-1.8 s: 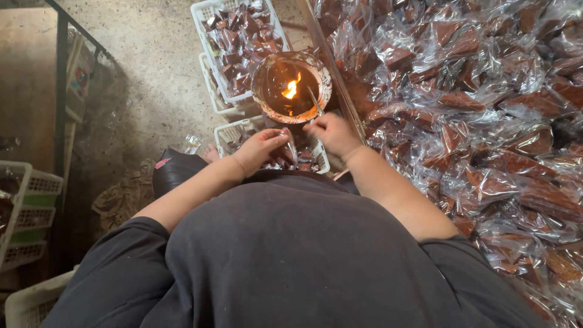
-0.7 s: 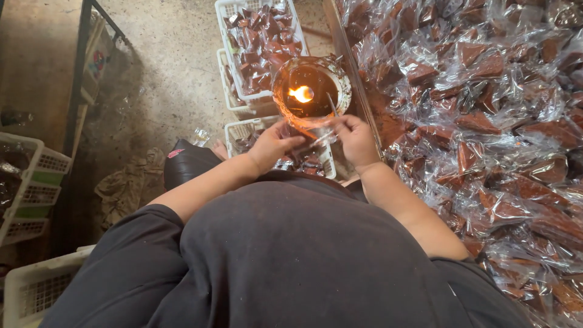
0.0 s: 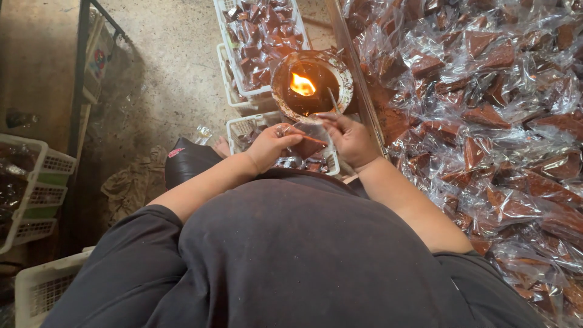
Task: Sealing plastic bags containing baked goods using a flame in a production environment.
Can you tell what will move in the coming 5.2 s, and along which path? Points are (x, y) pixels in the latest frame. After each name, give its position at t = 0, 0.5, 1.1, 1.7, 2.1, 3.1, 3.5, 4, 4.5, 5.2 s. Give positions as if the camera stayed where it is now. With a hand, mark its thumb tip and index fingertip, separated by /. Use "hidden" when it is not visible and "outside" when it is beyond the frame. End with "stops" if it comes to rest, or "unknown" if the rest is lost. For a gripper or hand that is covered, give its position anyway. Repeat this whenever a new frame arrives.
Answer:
brown cake slice in clear bag: (309, 140) (310, 144) (306, 144) (301, 130) (314, 135) hidden hidden hidden hidden hidden
brown cake slice in clear bag: hidden hidden hidden hidden hidden (403, 85) (388, 107) (301, 137) (298, 141) (305, 139)
left hand: (303, 137)/(300, 136) (302, 137)/(298, 137) (312, 159)/(308, 141) (308, 123)/(316, 129) (311, 140)/(309, 120) (294, 139)/(286, 133) (296, 141)/(291, 135) (294, 133)/(295, 123) (293, 133)/(289, 137) (314, 156)/(309, 129)
right hand: (325, 128)/(319, 119) (314, 134)/(312, 116) (332, 119)/(328, 123) (333, 113)/(327, 115) (324, 119)/(325, 122) (401, 97)/(411, 86) (406, 95)/(409, 95) (326, 126)/(323, 124) (327, 117)/(333, 102) (311, 127)/(314, 132)

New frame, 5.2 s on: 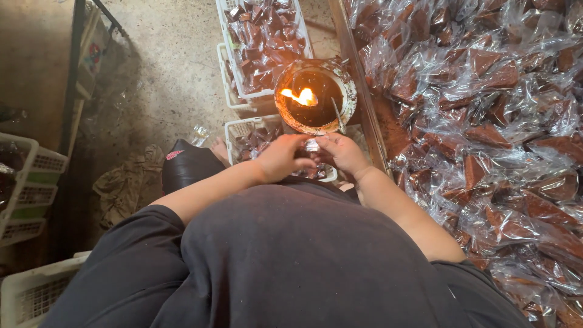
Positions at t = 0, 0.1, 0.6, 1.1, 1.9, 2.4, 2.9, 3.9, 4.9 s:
brown cake slice in clear bag: (404, 87) (404, 87) (404, 87) (404, 87) (406, 82) (301, 155) (301, 164) (297, 145) (302, 143)
left hand: (318, 167)/(313, 140) (315, 165)/(309, 150) (311, 135)/(312, 143) (309, 151)/(301, 130) (297, 151)/(292, 144) (296, 138)/(301, 145) (302, 144)/(309, 156) (294, 136)/(292, 135) (313, 135)/(314, 139)
right hand: (316, 138)/(319, 143) (329, 128)/(328, 133) (343, 119)/(337, 118) (317, 140)/(317, 143) (398, 98)/(408, 84) (319, 146)/(305, 136) (301, 181)/(293, 150) (312, 144)/(318, 137) (328, 126)/(322, 122)

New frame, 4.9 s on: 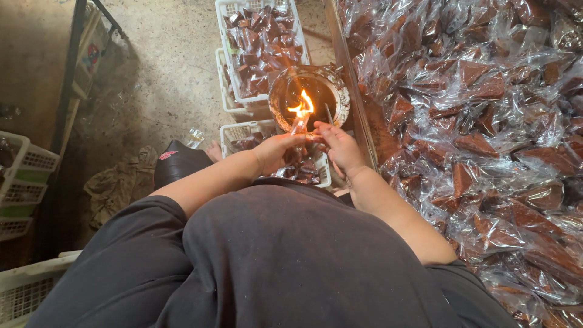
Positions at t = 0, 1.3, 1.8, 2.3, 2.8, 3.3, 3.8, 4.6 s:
brown cake slice in clear bag: (400, 109) (383, 115) (381, 105) (297, 155) (301, 152) (295, 144) (295, 143) hidden
left hand: (307, 137)/(308, 141) (283, 145)/(275, 138) (291, 149)/(287, 126) (290, 146)/(285, 143) (308, 166)/(301, 149) (303, 138)/(307, 145) (299, 150)/(290, 131) (281, 147)/(275, 138)
right hand: (322, 127)/(316, 123) (373, 125)/(388, 108) (341, 119)/(356, 111) (310, 138)/(307, 120) (318, 131)/(319, 135) (329, 120)/(324, 117) (306, 142)/(307, 149) (420, 105)/(461, 86)

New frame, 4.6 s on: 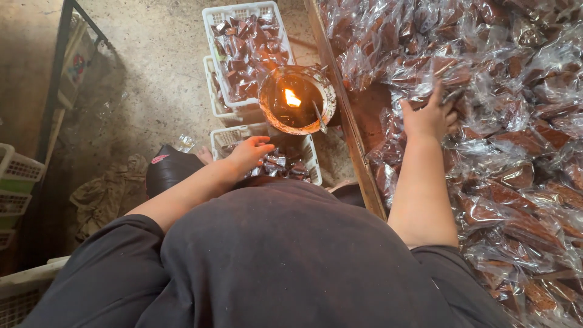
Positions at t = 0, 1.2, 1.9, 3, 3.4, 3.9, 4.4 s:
left hand: (274, 146)/(267, 139) (290, 146)/(291, 126) (277, 135)/(273, 128) (272, 133)/(267, 126) (294, 147)/(291, 148) (297, 142)/(299, 151) (287, 146)/(281, 137)
right hand: (402, 102)/(437, 83) (297, 134)/(310, 99) (296, 130)/(298, 130) (297, 134)/(299, 139) (331, 107)/(329, 113) (306, 127)/(304, 129) (307, 129)/(303, 132)

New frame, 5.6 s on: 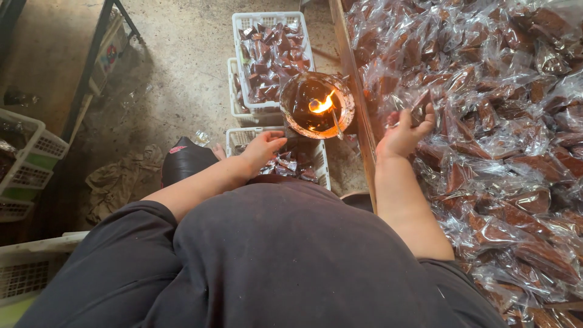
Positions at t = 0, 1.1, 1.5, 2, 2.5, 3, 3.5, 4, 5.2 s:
brown cake slice in clear bag: (414, 109) (298, 146) (307, 149) (301, 136) (304, 140) (285, 147) hidden hidden hidden
brown cake slice in clear bag: hidden hidden hidden hidden hidden hidden (365, 101) (297, 139) (304, 142)
left hand: (286, 140)/(281, 133) (292, 137)/(289, 137) (311, 164)/(305, 146) (309, 126)/(312, 139) (300, 145)/(294, 126) (289, 142)/(275, 133) (296, 144)/(285, 116) (301, 148)/(301, 136) (302, 153)/(304, 125)
right hand: (402, 110)/(426, 106) (309, 142)/(314, 139) (319, 131)/(323, 134) (341, 116)/(340, 115) (312, 136)/(315, 139) (375, 110)/(387, 102) (373, 107)/(375, 101) (317, 136)/(326, 106) (313, 136)/(317, 143)

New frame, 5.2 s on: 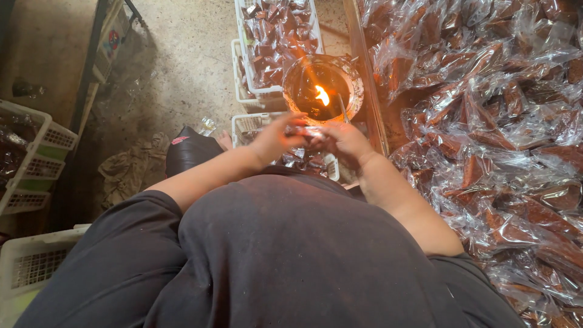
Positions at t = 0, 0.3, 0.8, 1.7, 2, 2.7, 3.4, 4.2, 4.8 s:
brown cake slice in clear bag: (398, 72) (398, 72) (398, 72) (398, 72) (396, 75) (305, 135) (307, 139) (320, 133) (304, 148)
left hand: (305, 145)/(308, 115) (317, 145)/(309, 139) (319, 137)/(313, 144) (292, 139)/(279, 123) (295, 131)/(291, 126) (300, 130)/(300, 121) (312, 153)/(307, 128) (322, 147)/(315, 147) (306, 141)/(304, 131)
right hand: (317, 127)/(321, 135) (358, 101)/(357, 109) (328, 115)/(325, 118) (374, 100)/(381, 94) (401, 89)/(409, 74) (317, 130)/(333, 92) (322, 121)/(323, 126) (327, 117)/(322, 119) (340, 110)/(341, 114)

